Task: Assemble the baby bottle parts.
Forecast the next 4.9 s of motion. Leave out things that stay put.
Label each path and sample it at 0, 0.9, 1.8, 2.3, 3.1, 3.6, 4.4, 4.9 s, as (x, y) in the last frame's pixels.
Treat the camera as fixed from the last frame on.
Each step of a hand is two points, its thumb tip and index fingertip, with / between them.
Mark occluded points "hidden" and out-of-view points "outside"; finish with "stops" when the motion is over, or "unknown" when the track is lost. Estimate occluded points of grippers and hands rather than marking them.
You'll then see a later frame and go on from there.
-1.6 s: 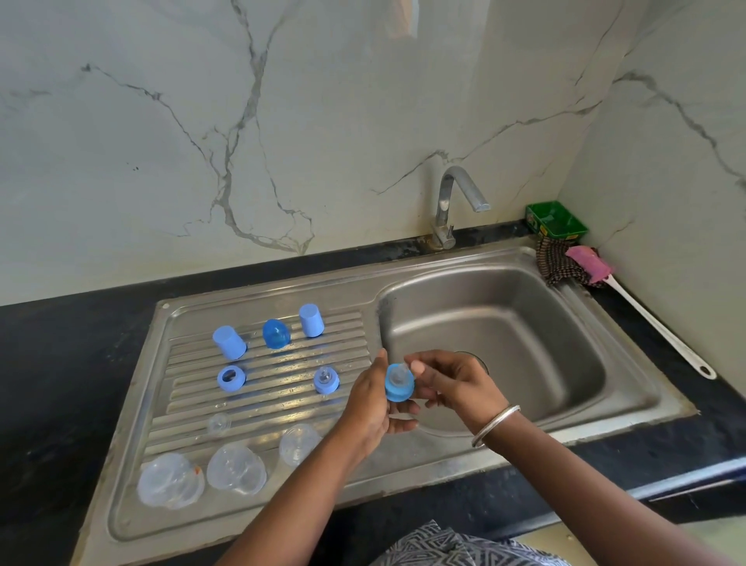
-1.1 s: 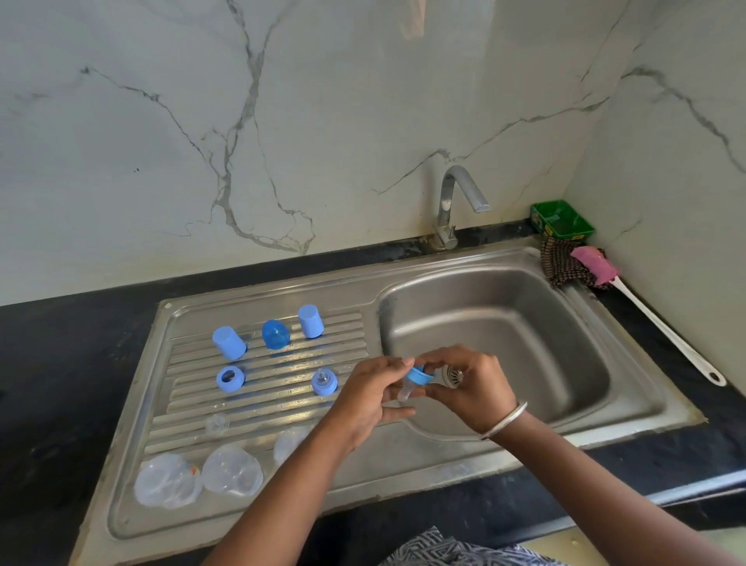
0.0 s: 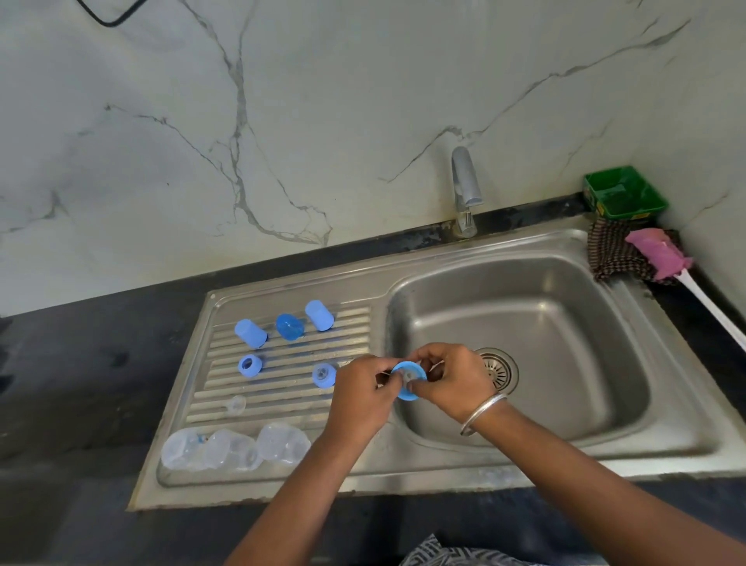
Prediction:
turquoise bottle collar with nipple: (408, 380) (294, 359) (278, 388) (282, 387) (289, 386) stops
blue bottle collar: (249, 365) (249, 365) (251, 361) (247, 367) (317, 335) (422, 351) (470, 372) (462, 373)
clear silicone nipple: (235, 405) (235, 405) (235, 405) (234, 408) (352, 334) (428, 344) (469, 371) (462, 374)
left hand: (401, 370)/(409, 362) (277, 359)/(287, 341) (244, 364)/(238, 364) (232, 375)/(235, 374) (310, 336)/(312, 332) (417, 358)/(427, 347) (471, 374)/(478, 358) (459, 362)/(463, 370)
right hand: (407, 384)/(406, 370) (289, 359)/(297, 336) (260, 391)/(256, 379) (232, 411)/(225, 404) (345, 342)/(346, 336) (419, 356)/(423, 343) (464, 374)/(469, 359) (465, 362)/(466, 361)

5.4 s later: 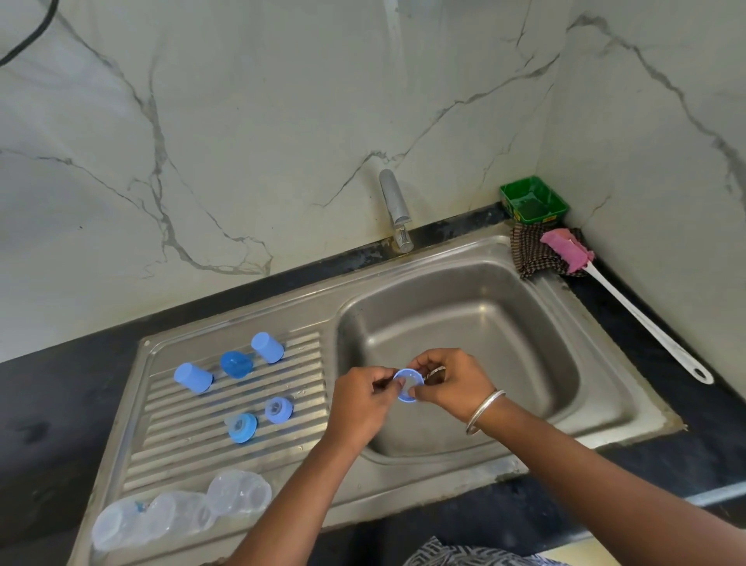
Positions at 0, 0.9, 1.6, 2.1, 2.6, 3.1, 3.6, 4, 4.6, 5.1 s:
blue bottle collar: (408, 385) (413, 387) (413, 392) (408, 399) (407, 410) (417, 427) (409, 427) (399, 421) (375, 414) (313, 409)
clear silicone nipple: (408, 386) (412, 388) (412, 394) (407, 400) (406, 411) (415, 428) (408, 429) (397, 423) (373, 416) (311, 410)
left hand: (403, 375)/(409, 376) (419, 410)/(415, 374) (422, 406)/(419, 375) (416, 414)/(408, 381) (415, 430)/(413, 395) (425, 449)/(421, 409) (418, 447)/(409, 407) (408, 441)/(401, 406) (382, 432)/(373, 395) (319, 427)/(311, 394)
right hand: (408, 394)/(407, 379) (406, 399)/(412, 388) (400, 392)/(408, 387) (400, 392)/(403, 391) (409, 407)/(405, 402) (421, 428)/(406, 409) (408, 439)/(396, 411) (390, 430)/(387, 407) (366, 413)/(368, 403) (316, 405)/(316, 403)

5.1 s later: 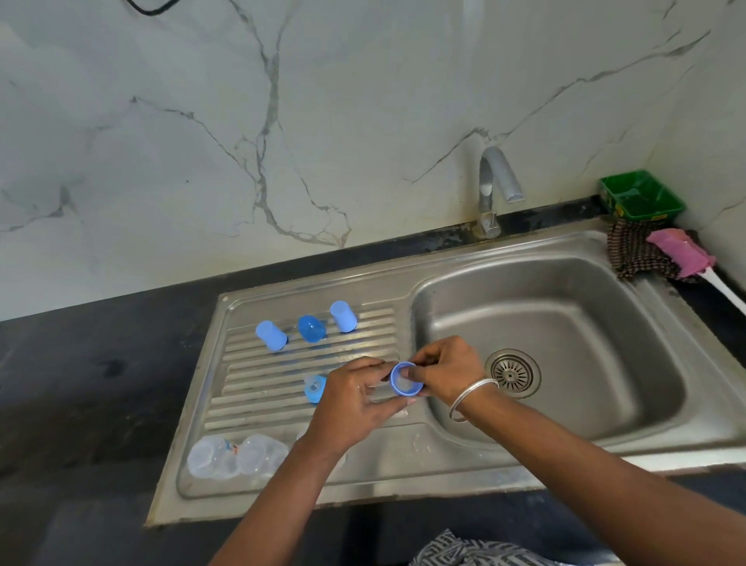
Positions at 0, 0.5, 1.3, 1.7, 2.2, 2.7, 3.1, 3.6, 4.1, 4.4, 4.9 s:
blue bottle collar: (407, 378) (317, 370) (261, 366) (264, 393) (270, 396) stops
clear silicone nipple: (406, 379) (316, 371) (264, 363) (263, 389) stops
clear baby bottle: (322, 448) (322, 448) (322, 448) (322, 448) (322, 448) (324, 448) (359, 417) (382, 404) (363, 435) stops
left hand: (416, 396)/(408, 363) (321, 388)/(320, 355) (220, 354)/(228, 366) (218, 374)/(219, 380) (233, 371)/(240, 375) (269, 363)/(278, 361) (297, 365)/(310, 362) (384, 394)/(374, 383) (380, 439)/(362, 415) (369, 439)/(343, 415) (371, 447)/(349, 410)
right hand: (406, 375)/(408, 373) (323, 370)/(315, 363) (256, 376)/(263, 352) (264, 404)/(263, 382) (260, 384)/(261, 365) (286, 466)/(304, 417) (355, 417)/(368, 413) (396, 395)/(381, 411) (391, 418)/(382, 422) (339, 382)/(335, 372) (354, 387)/(346, 377)

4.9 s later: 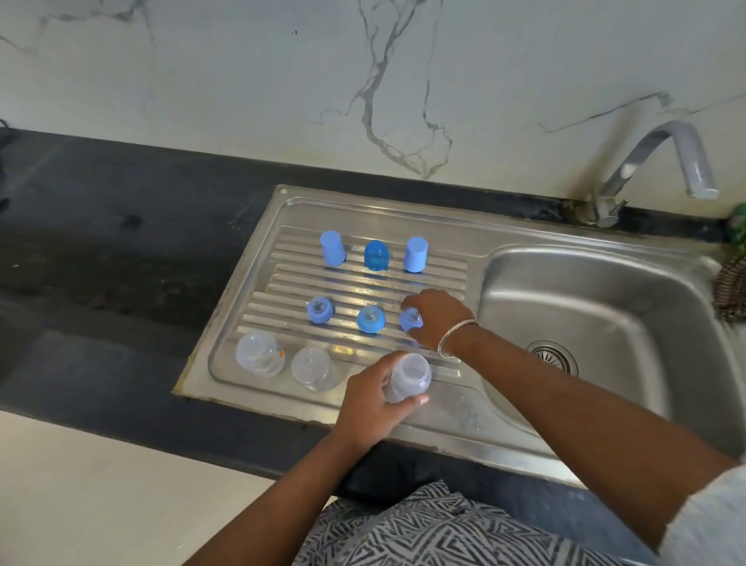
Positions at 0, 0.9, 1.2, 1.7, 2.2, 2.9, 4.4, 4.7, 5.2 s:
blue bottle collar with nipple: (410, 319) (416, 369) (414, 371) (413, 363) (412, 364) (417, 366) stops
right hand: (414, 331)/(406, 318) (413, 378)/(403, 359) (419, 376)/(397, 360) (389, 367)/(431, 365) (388, 364)/(432, 362) (402, 368)/(426, 362) (396, 376)/(425, 373) (432, 306)/(445, 293) (406, 276)/(397, 239)

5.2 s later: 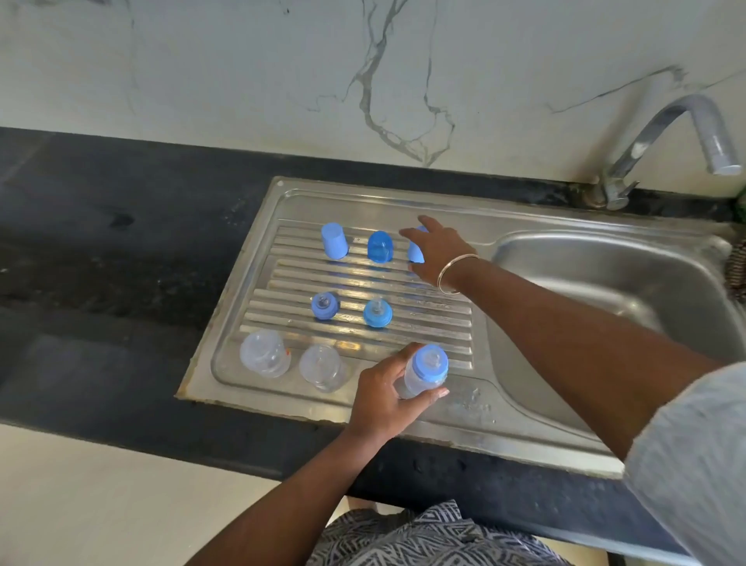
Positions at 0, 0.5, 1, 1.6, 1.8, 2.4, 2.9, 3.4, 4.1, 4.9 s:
light blue bottle cap: (417, 245) (429, 256) (456, 328) (429, 365) (431, 362) (429, 352) (435, 353) (436, 353) (436, 357) (450, 353)
left hand: (446, 388)/(427, 347) (448, 387)/(429, 349) (449, 390)/(432, 346) (441, 390)/(427, 346) (442, 389)/(428, 345) (440, 391)/(429, 366) (445, 391)/(432, 352) (442, 392)/(432, 353) (442, 393)/(428, 345) (457, 387)/(436, 340)
right hand: (412, 267)/(402, 229) (432, 261)/(427, 241) (452, 339)/(448, 311) (429, 372)/(411, 345) (429, 366)/(413, 343) (408, 348)/(441, 355) (418, 351)/(448, 350) (415, 355)/(450, 348) (423, 372)/(425, 312) (458, 358)/(455, 313)

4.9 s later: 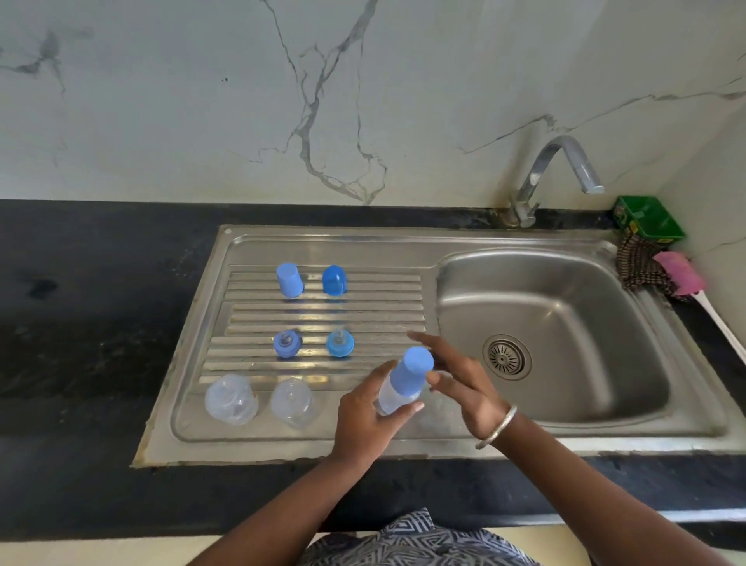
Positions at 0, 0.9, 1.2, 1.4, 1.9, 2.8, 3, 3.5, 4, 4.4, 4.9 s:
clear silicone nipple: (286, 340) (286, 340) (286, 340) (286, 340) (286, 340) (286, 340) (286, 340) (286, 340) (286, 340) (286, 340) (301, 328)
clear baby bottle: (394, 396) (395, 288) (374, 248) (370, 241) stops
light blue bottle cap: (413, 368) (399, 254) (374, 216) (370, 211) stops
clear baby bottle: (294, 403) (294, 403) (294, 403) (294, 403) (294, 403) (301, 400) (316, 373) (340, 363) (324, 388) (329, 400) (329, 401)
left hand: (423, 398)/(398, 358) (404, 293)/(389, 273) (380, 259)/(366, 236) (371, 249)/(361, 228) (358, 247)/(352, 230) (287, 326)/(293, 319) (287, 327)/(296, 331) (333, 353)/(330, 344) (336, 396)/(325, 366) (348, 425)/(331, 379) (339, 419)/(327, 378)
right hand: (419, 368)/(411, 330) (393, 303)/(395, 271) (370, 258)/(377, 232) (367, 250)/(375, 222) (380, 256)/(403, 223) (286, 417)/(286, 370) (319, 375)/(340, 363) (355, 359)/(333, 371) (331, 334)/(333, 333) (291, 355)/(282, 336) (303, 326)/(306, 328)

